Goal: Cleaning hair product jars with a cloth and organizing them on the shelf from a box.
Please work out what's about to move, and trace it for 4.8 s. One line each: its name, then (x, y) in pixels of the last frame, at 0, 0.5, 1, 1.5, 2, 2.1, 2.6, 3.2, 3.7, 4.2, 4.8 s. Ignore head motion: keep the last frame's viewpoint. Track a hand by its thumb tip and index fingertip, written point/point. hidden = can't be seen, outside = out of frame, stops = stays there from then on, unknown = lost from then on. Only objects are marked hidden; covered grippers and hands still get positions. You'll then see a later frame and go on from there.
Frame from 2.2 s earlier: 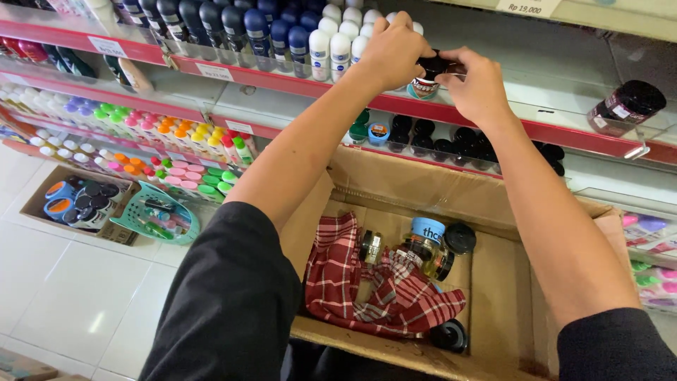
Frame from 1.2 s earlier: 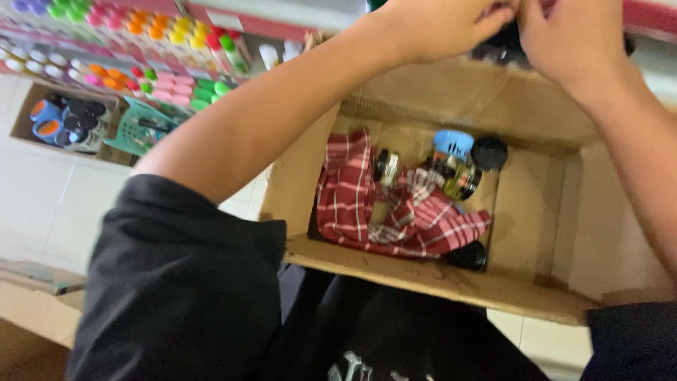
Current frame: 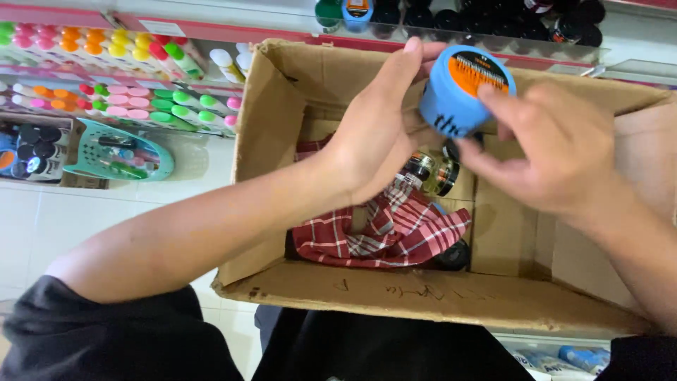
blue Gatsby hair cream jar: (465, 91) (415, 124) (416, 129) (406, 131) (482, 159) (473, 147) (461, 110) (446, 66) (452, 119) (494, 80) (473, 137)
red plaid cloth: (376, 224) (376, 224) (394, 230) (498, 157) (441, 155) (438, 180) (459, 116) (394, 179) (414, 183) (411, 216) (447, 243)
left hand: (410, 56)/(445, 63) (377, 52)/(424, 78) (385, 52)/(421, 91) (367, 64)/(403, 84) (478, 104)/(506, 101) (472, 94)/(491, 99) (448, 87)/(474, 85) (398, 42)/(423, 49) (426, 64)/(456, 75) (487, 85)/(474, 64) (478, 194)/(510, 148)
right hand: (467, 135)/(483, 97) (448, 166)/(466, 142) (453, 226)/(460, 216) (523, 132)/(486, 154) (494, 191)/(511, 39) (481, 195)/(537, 24) (421, 194)/(433, 73) (409, 202)/(405, 117) (436, 180)/(488, 50) (504, 142)/(481, 65) (518, 101)/(471, 119)

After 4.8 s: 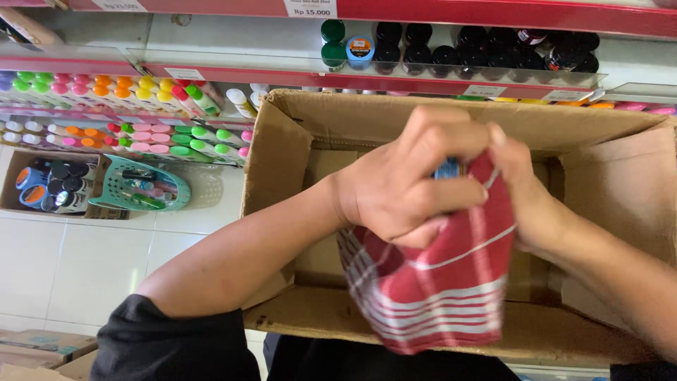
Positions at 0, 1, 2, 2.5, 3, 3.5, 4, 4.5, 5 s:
blue Gatsby hair cream jar: (450, 169) (444, 149) (461, 136) (447, 119) (417, 138) (384, 139) (359, 188) (361, 173) (358, 159)
red plaid cloth: (439, 265) (434, 222) (440, 203) (428, 210) (421, 221) (415, 209) (386, 234) (389, 226) (388, 220)
left hand: (451, 221)/(475, 180) (419, 98)/(466, 117) (420, 71)/(467, 94) (429, 84)/(449, 69) (410, 77)/(438, 86) (373, 91)/(393, 99) (356, 153)/(368, 151) (352, 138)/(366, 143) (341, 125)/(356, 126)
right hand: (486, 137)/(451, 151) (486, 132)/(463, 93) (471, 155)/(501, 102) (463, 184)/(503, 128) (451, 150)/(446, 116) (446, 147)/(428, 132) (396, 179)/(391, 171) (390, 170)/(391, 162) (385, 157)/(387, 148)

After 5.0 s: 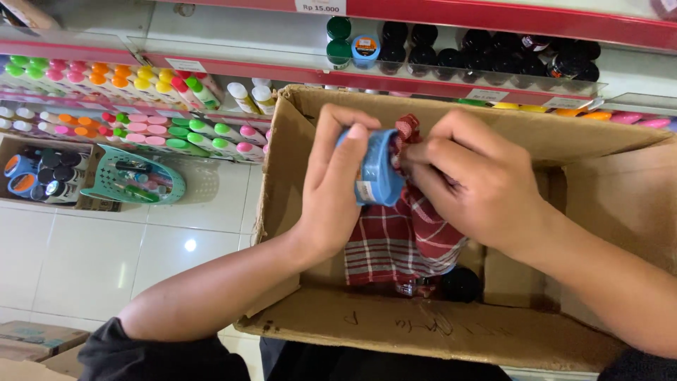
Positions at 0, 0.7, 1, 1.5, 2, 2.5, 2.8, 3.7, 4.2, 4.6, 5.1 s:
blue Gatsby hair cream jar: (376, 167) (375, 171) (370, 164) (374, 166) (378, 167) (382, 169) (378, 162) (369, 135) (373, 129) (379, 138) (371, 144)
red plaid cloth: (404, 233) (388, 239) (403, 230) (388, 209) (390, 213) (395, 233) (382, 246) (367, 213) (382, 210) (402, 201) (372, 215)
left hand: (361, 131)/(377, 132) (348, 128)/(367, 131) (352, 121)/(372, 129) (350, 127)/(388, 123) (367, 142)/(380, 146) (371, 150)/(373, 135) (361, 155)/(366, 136) (317, 113)/(351, 115) (349, 113)/(386, 123) (365, 128)/(395, 116) (365, 117)/(390, 122)
right hand: (404, 167)/(408, 158) (384, 200)/(383, 189) (399, 157)/(406, 147) (365, 200)/(374, 115) (374, 188)/(398, 138) (425, 133)/(378, 135) (399, 156)/(381, 139) (379, 172)/(406, 120) (385, 172)/(408, 122) (420, 122)/(411, 115) (379, 183)/(387, 97)

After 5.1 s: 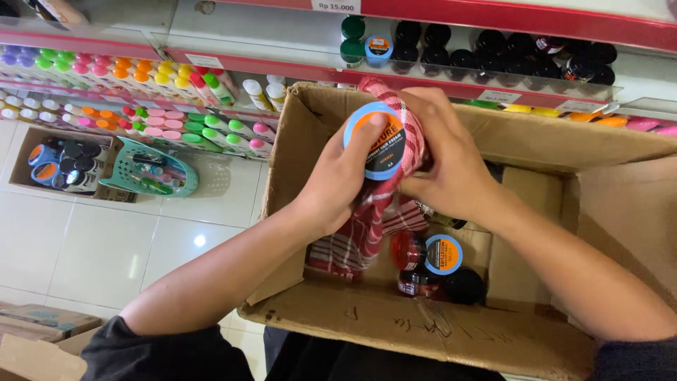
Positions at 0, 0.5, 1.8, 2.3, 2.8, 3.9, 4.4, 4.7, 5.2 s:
blue Gatsby hair cream jar: (377, 141) (381, 150) (367, 175) (375, 141) (361, 138) (520, 75) (521, 49) (539, 20) outside
red plaid cloth: (376, 206) (377, 198) (387, 211) (371, 198) (383, 196) (359, 309) stops
left hand: (371, 115)/(396, 121) (364, 119)/(381, 114) (394, 139)/(371, 119) (371, 122)/(374, 119) (355, 118)/(367, 125) (460, 76)/(450, 33) (491, 46)/(494, 11) (494, 35)/(486, 7) (491, 64)/outside
right hand: (384, 179)/(393, 96) (386, 183)/(391, 105) (404, 150)/(389, 124) (373, 196)/(402, 122) (401, 139)/(398, 126) (560, 88)/(549, 26) (561, 52)/(572, 13) (553, 36)/outside outside

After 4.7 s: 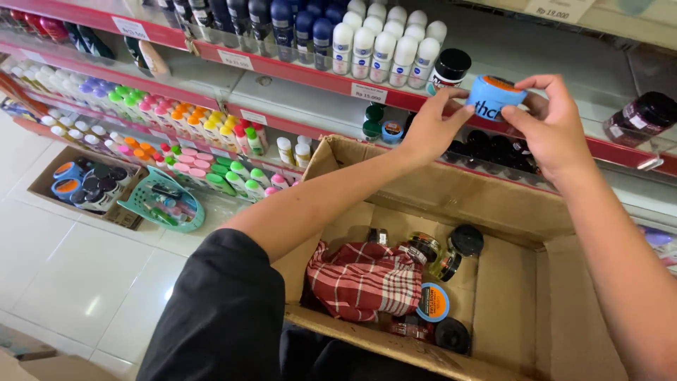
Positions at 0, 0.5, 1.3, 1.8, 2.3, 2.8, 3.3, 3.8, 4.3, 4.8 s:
blue Gatsby hair cream jar: (495, 98) (499, 80) (486, 88) (484, 90) (481, 93) (478, 95) (478, 98) (460, 111) stops
blue Gatsby hair cream jar: (432, 303) (432, 303) (432, 303) (432, 303) (432, 303) (432, 303) (432, 303) (432, 303) (432, 303) (420, 325)
left hand: (471, 109)/(465, 95) (470, 129)/(471, 85) (465, 125)/(472, 91) (460, 124)/(468, 86) (448, 126)/(467, 88) (448, 129)/(467, 92) (448, 132)/(464, 92) (441, 145)/(448, 116) (438, 292)/(439, 289) (400, 312)/(419, 289)
right hand: (505, 110)/(518, 87) (495, 90)/(519, 68) (489, 91)/(501, 86) (489, 93)/(499, 86) (491, 96)/(494, 88) (486, 96)/(490, 84) (486, 99)/(484, 86) (485, 123)/(489, 112) (452, 303)/(467, 302) (424, 332)/(433, 317)

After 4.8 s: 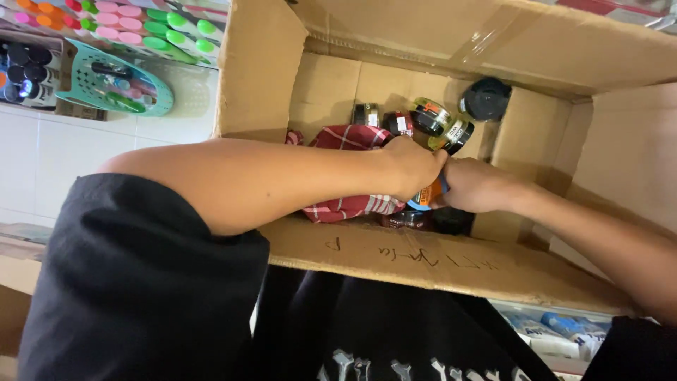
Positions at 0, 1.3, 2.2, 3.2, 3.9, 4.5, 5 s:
red plaid cloth: (349, 185) (349, 185) (349, 185) (412, 124) (435, 102) (482, 78) (475, 96)
blue Gatsby hair cream jar: (428, 192) (472, 83) (387, 32) hidden (404, 101) (423, 97) (424, 74)
left hand: (405, 190)/(430, 156) (460, 146)/(479, 35) outside (421, 53)/(452, 29) (405, 21)/(433, 42) (420, 40)/(445, 51) (422, 27)/(445, 20)
right hand: (434, 206)/(446, 185) (521, 83)/(493, 64) (395, 162)/(393, 102) (391, 158)/(405, 71) (423, 105)/(476, 93) (481, 80)/(493, 72) (458, 92)/(478, 74)

